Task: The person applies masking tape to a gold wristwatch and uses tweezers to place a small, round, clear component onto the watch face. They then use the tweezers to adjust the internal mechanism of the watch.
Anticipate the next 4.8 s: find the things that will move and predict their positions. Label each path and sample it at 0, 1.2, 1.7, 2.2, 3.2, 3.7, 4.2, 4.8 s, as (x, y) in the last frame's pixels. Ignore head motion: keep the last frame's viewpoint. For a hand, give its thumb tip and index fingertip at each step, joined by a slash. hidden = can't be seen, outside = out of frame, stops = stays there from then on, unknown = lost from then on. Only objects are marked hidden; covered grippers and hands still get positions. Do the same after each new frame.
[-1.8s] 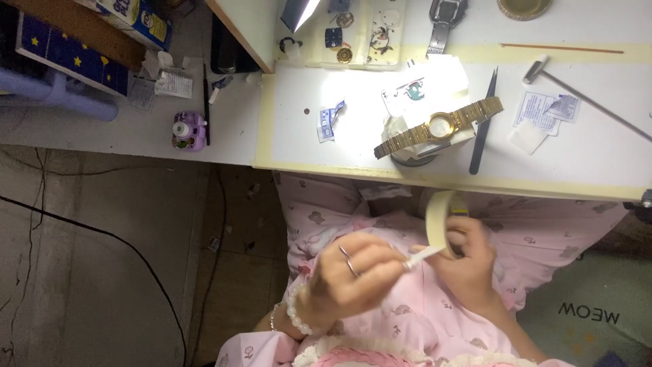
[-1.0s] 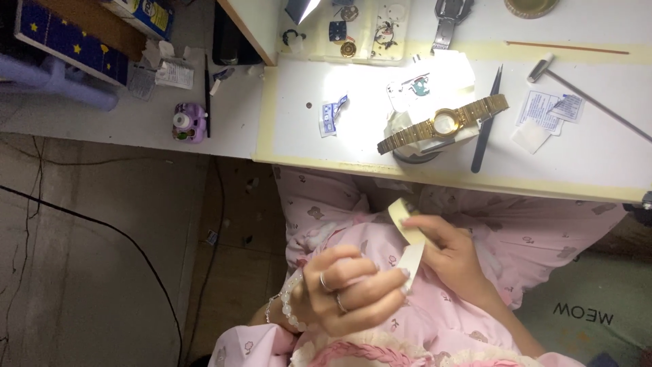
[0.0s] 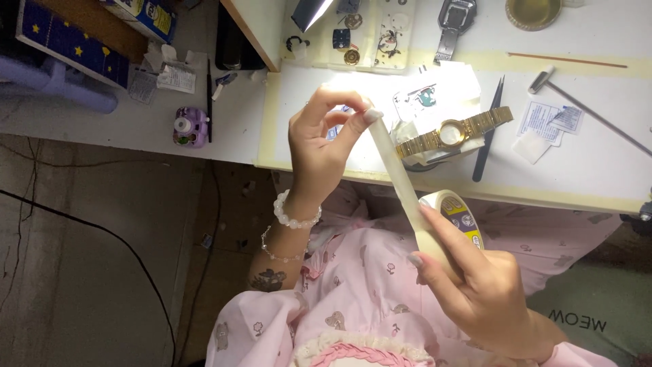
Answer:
roll of masking tape: (449, 232) (445, 224) (450, 227) (436, 246) (440, 238) (429, 250) (442, 292) (602, 156)
strip of masking tape: (395, 171) (388, 187) (373, 228) (376, 247) (389, 282) (392, 258) (422, 303) (382, 220)
left hand: (375, 117)/(364, 108) (363, 175)/(350, 165) (403, 283)/(334, 251) (405, 259)/(338, 243) (404, 301)/(342, 287) (413, 272)/(366, 305) (426, 332)/(420, 260) (388, 285)/(321, 218)
right hand: (419, 259)/(429, 208) (430, 233)/(431, 197) (432, 256)/(431, 226) (420, 276)/(428, 248) (423, 279)/(428, 249) (430, 277)/(428, 268) (442, 297)/(436, 297) (568, 175)/(585, 153)

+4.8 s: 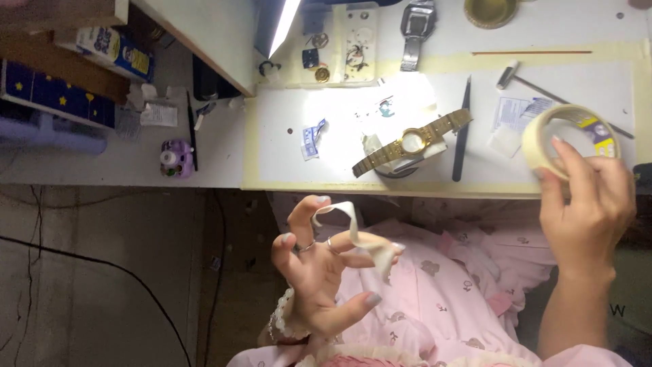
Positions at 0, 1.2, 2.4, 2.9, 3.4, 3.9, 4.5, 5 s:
roll of masking tape: (570, 146) (573, 132) stops
gold wristwatch: (413, 142) (413, 142) (413, 142) (413, 142) (413, 142) (412, 149) (401, 205) (396, 223)
strip of masking tape: (356, 230) (400, 275) (416, 310) (432, 264) (365, 239) (379, 228) (377, 246) (368, 252)
left hand: (370, 293)/(291, 235) (397, 313)/(311, 272) (397, 333)/(333, 336) (378, 297)/(336, 314) (381, 241)/(327, 278) (406, 239)/(328, 269) (401, 266)/(298, 289) (346, 301)/(301, 304)
right hand: (545, 166)/(557, 143) (428, 286)/(398, 263) (438, 306)/(380, 280) (482, 248)/(477, 219) (468, 168)/(457, 142) (453, 142)/(444, 132) (445, 198)/(442, 184) (443, 218)/(438, 206)

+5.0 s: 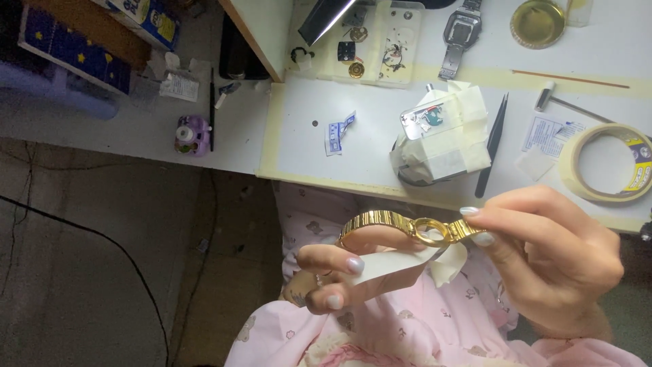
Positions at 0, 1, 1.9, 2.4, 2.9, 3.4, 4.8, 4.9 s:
gold wristwatch: (431, 232) (437, 255) (454, 248) (462, 231) (473, 182) (463, 151) (454, 156) (453, 156)
strip of masking tape: (405, 260) (409, 255) (473, 249) (439, 238) (490, 196) (446, 171) (425, 171) (424, 171)
left hand: (375, 307)/(336, 308) (425, 250)/(322, 266) (433, 242)/(432, 256) (447, 247)/(415, 205) (420, 208)/(420, 175) (411, 178)/(412, 144) (405, 178)/(399, 172) (403, 181)/(398, 176)
right hand: (477, 232)/(475, 220) (488, 272)/(472, 260) (513, 265)/(493, 255) (510, 248)/(527, 240) (527, 192)/(544, 172) (511, 155)/(517, 131) (509, 159)/(522, 138) (511, 162)/(524, 139)

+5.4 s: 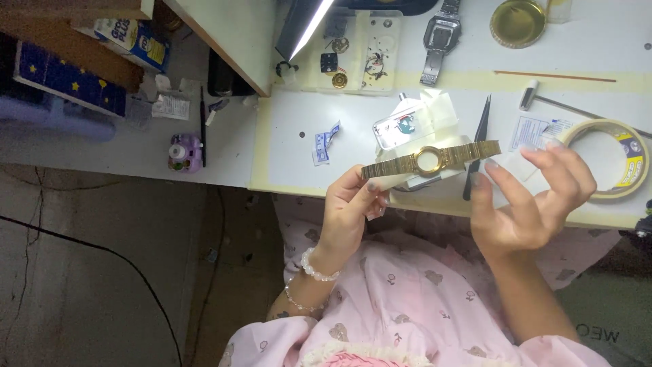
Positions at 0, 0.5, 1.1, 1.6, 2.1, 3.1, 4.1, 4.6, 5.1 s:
roll of masking tape: (600, 159) (600, 159) (600, 159) (600, 159) (600, 159) (601, 162) (443, 272) (460, 249) (438, 262)
left hand: (374, 183)/(380, 187) (377, 183)/(379, 185) (385, 181)/(387, 180) (385, 174)/(371, 172) (381, 191)/(373, 196) (391, 201)/(373, 193) (452, 300)/(458, 269) (436, 271)/(431, 265) (405, 259)/(398, 261)
right hand: (479, 168)/(486, 166) (476, 147)/(486, 159) (458, 157)/(464, 164) (450, 162)/(451, 162) (462, 172)/(479, 171) (532, 179)/(543, 184) (434, 318)/(443, 291) (427, 277)/(444, 256) (419, 298)/(429, 287)

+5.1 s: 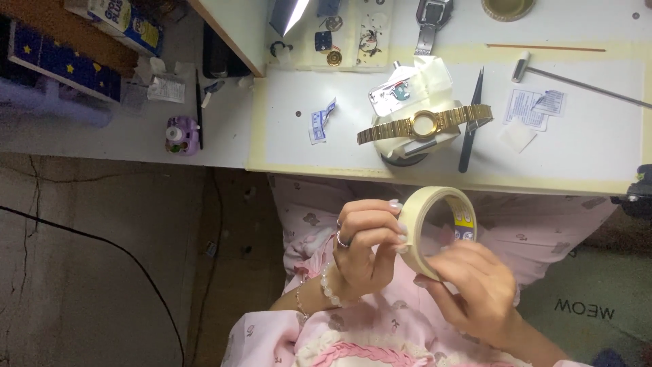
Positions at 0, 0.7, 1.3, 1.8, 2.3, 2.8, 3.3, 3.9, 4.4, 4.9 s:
roll of masking tape: (438, 230) (451, 249) (475, 218) (458, 266) (514, 229) (602, 130) (585, 130) stops
strip of masking tape: hidden (399, 272) (417, 244) (419, 306) (346, 269) (385, 214) (391, 217) (354, 192) (356, 179) (364, 160)
left hand: (406, 234)/(398, 235) (374, 266)/(367, 267) (428, 277)/(379, 247) (440, 316)/(398, 310) (374, 301)/(329, 290) (384, 240)/(335, 217) (384, 229)/(341, 224) (350, 199)/(313, 199) (354, 183)/(315, 161) (365, 170)/(326, 139)
right hand: (421, 276)/(430, 264) (447, 304)/(463, 282) (463, 251)/(465, 235) (465, 287)/(471, 282) (546, 247)/(556, 241) (560, 137)/(565, 121) (421, 233)/(427, 226) (393, 216)/(396, 205) (389, 218)/(390, 204) (392, 203)/(394, 191)

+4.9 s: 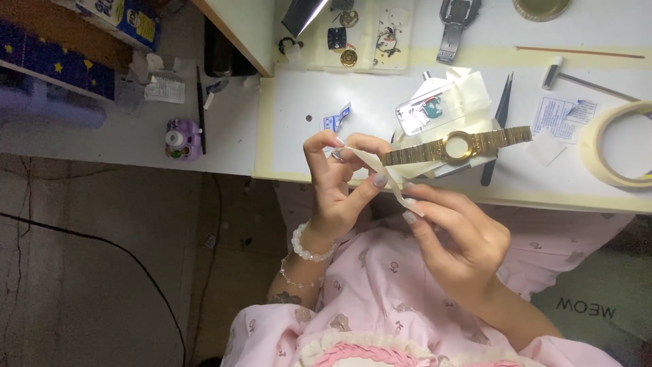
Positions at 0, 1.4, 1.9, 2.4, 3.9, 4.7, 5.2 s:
gold wristwatch: (456, 147) (456, 147) (456, 147) (456, 147) (456, 147) (470, 135) (465, 135)
strip of masking tape: (382, 170) (389, 170) (395, 171) (394, 165) (383, 144) (384, 132) (386, 127)
tape-covered bench vise: (444, 123) (444, 123) (444, 123) (444, 123) (444, 123) (459, 114) (455, 113)
left hand: (382, 180)/(342, 146) (374, 179)/(356, 143) (387, 174)/(357, 136) (397, 165)/(359, 128) (403, 161)/(364, 129) (395, 154)/(369, 119) (402, 136)/(372, 118)
right hand: (410, 216)/(413, 205) (412, 210)/(417, 205) (413, 209)/(421, 206) (415, 196)/(421, 200) (450, 172)/(463, 187) (456, 168)/(504, 134) (452, 168)/(499, 138)

